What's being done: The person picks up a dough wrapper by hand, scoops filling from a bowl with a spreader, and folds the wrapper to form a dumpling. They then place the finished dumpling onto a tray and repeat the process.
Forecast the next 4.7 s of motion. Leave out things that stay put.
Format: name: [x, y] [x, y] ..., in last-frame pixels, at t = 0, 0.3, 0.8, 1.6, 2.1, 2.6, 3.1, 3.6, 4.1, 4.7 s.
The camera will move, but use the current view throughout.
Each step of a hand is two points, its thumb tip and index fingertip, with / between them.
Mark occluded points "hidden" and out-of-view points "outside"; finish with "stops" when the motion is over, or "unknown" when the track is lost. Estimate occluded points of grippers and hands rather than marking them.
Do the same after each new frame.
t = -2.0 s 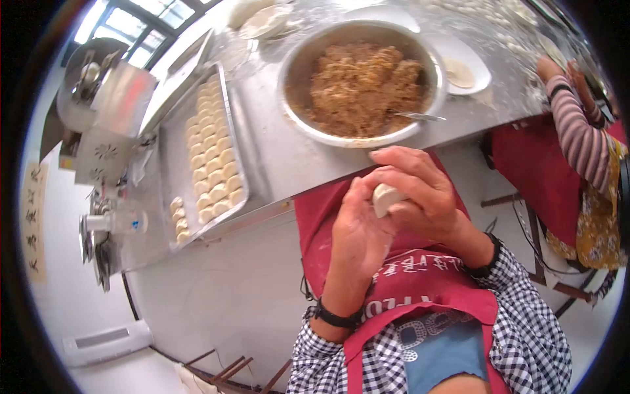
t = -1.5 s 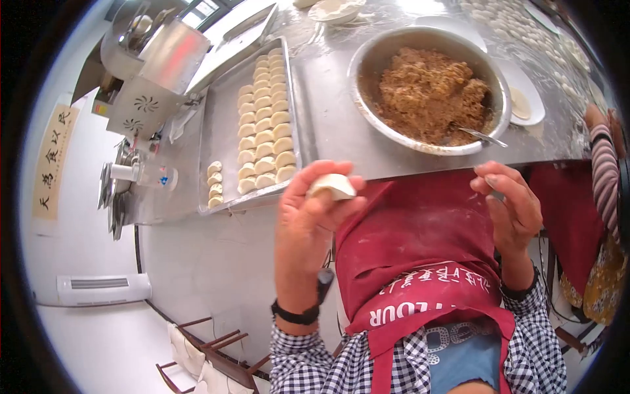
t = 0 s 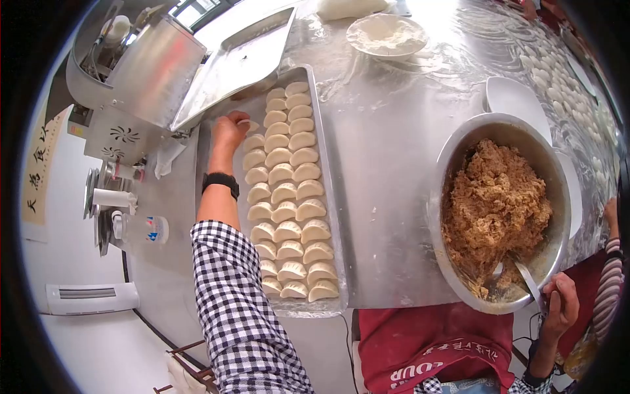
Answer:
round dough wrapper: [570, 224] [570, 224] [570, 224] [570, 224] [570, 224] [572, 215] [590, 226] [597, 279] [535, 355] [521, 345]
left hand: [245, 123]/[248, 119] [251, 126]/[255, 120] [248, 126]/[248, 113] [257, 327]/[265, 291] [334, 371]/[342, 353] [352, 351]/[362, 337] [388, 354]/[398, 339] [486, 355]/[497, 342] [515, 357]/[524, 328] [512, 342]/[512, 318]
right hand: [555, 294]/[559, 281] [560, 287]/[564, 274] [573, 280]/[577, 268] [573, 198]/[570, 194] [566, 193]/[564, 183] [567, 188]/[563, 183] [576, 204]/[576, 189] [592, 254]/[592, 237] [544, 346]/[548, 334] [522, 352]/[535, 332]

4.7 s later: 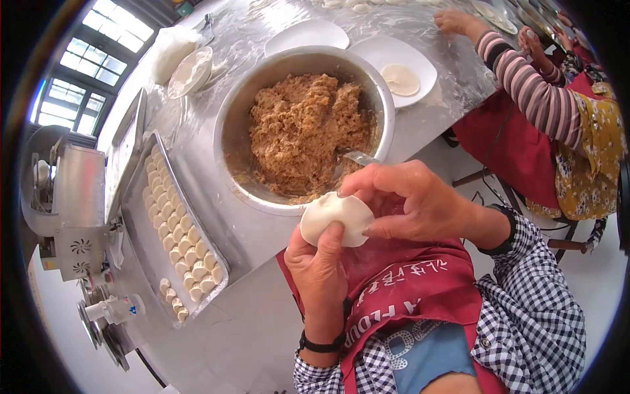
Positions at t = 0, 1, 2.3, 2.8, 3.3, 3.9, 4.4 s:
round dough wrapper: [337, 220] [328, 243] [322, 245] [314, 239] [314, 236] [314, 235] hidden
flat metal spreader: [361, 159] [352, 152] [346, 159] [344, 159] [329, 232] [329, 173] [345, 176]
left hand: [335, 224]/[325, 201] [324, 249]/[316, 227] [309, 243]/[308, 228] [288, 239]/[298, 220] [283, 234]/[300, 212] [282, 233]/[299, 213] unknown
right hand: [369, 228]/[349, 196] [366, 163]/[365, 155] [345, 165]/[337, 159] [349, 150]/[343, 151] [366, 242]/[360, 239] [331, 172]/[322, 167] [360, 160]/[351, 157]

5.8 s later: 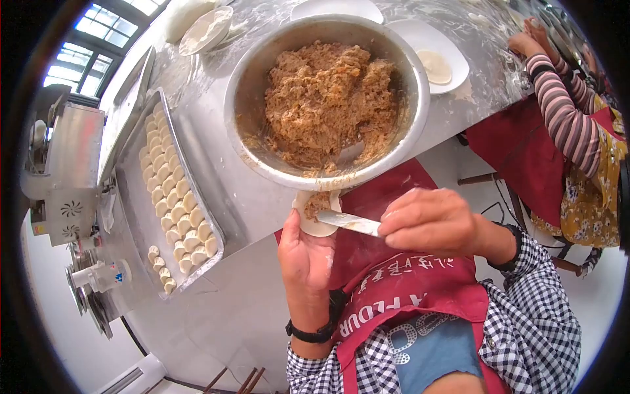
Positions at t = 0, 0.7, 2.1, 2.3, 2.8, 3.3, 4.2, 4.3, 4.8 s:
round dough wrapper: [317, 212] [321, 211] [320, 214] [316, 215] [320, 217] [320, 223] stops
flat metal spreader: [362, 225] [373, 159] [358, 201] [353, 218] [371, 214] [392, 182] [380, 142] [374, 148] [335, 123]
left hand: [290, 211]/[306, 187] [292, 208]/[310, 186] [289, 211]/[306, 188] [289, 212]/[304, 189] [286, 215]/[306, 195] [286, 216]/[303, 203] unknown
right hand: [402, 245]/[397, 236] [385, 161]/[378, 152] [395, 215]/[392, 205] [388, 244]/[381, 233] [402, 213]/[392, 205] [429, 157]/[415, 156] [400, 141]/[398, 135] [391, 146]/[387, 141] [352, 125]/[350, 121]

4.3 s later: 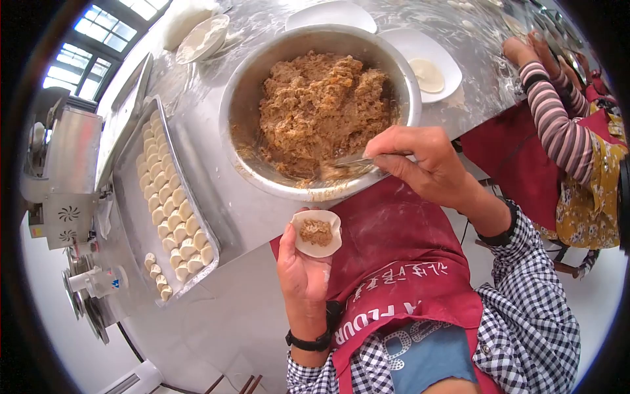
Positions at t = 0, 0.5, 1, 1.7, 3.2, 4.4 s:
flat metal spreader: [364, 159] [326, 135] [335, 139] [358, 168] [393, 113] [370, 158]
right hand: [381, 156]/[378, 151] [344, 137]/[341, 132] [366, 135]/[363, 130] [374, 169]/[372, 164] [390, 123]/[386, 117] [389, 163]/[385, 158]

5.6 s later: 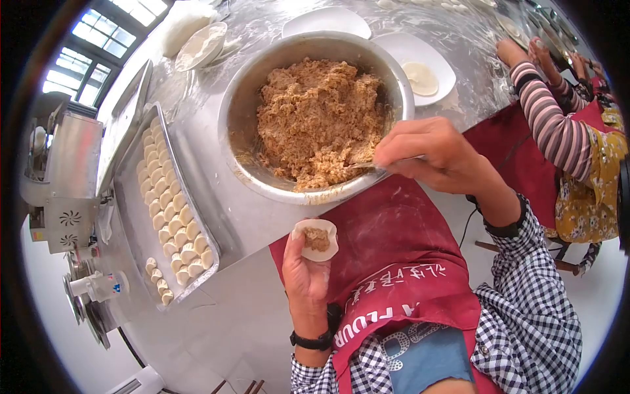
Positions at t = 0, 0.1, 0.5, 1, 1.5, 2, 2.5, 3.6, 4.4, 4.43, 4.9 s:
round dough wrapper: [316, 239] [317, 240] [325, 249] [349, 259] [360, 280] [354, 300] [365, 298] [370, 296] stops
left hand: [298, 233]/[304, 221] [299, 236]/[304, 220] [306, 249]/[309, 224] [321, 258]/[335, 226] [332, 281]/[346, 247] [374, 301]/[353, 270] [379, 305]/[357, 279] [387, 293]/[353, 263] [381, 292]/[349, 256] [380, 291]/[351, 258] [379, 290]/[359, 261]
right hand: [394, 163]/[389, 156] [386, 169]/[378, 162] [421, 177]/[426, 159] [372, 262]/[374, 254] [378, 288]/[388, 278] [374, 288]/[382, 282] [389, 287]/[392, 272] [387, 295]/[400, 275] [380, 284]/[391, 270] [380, 285]/[390, 271] [382, 290]/[384, 270]

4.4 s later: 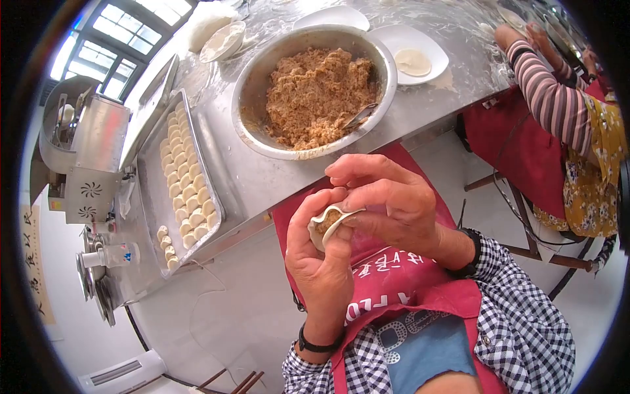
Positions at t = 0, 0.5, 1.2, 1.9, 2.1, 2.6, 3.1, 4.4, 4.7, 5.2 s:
left hand: [344, 226]/[319, 192] [348, 231]/[327, 196] stops

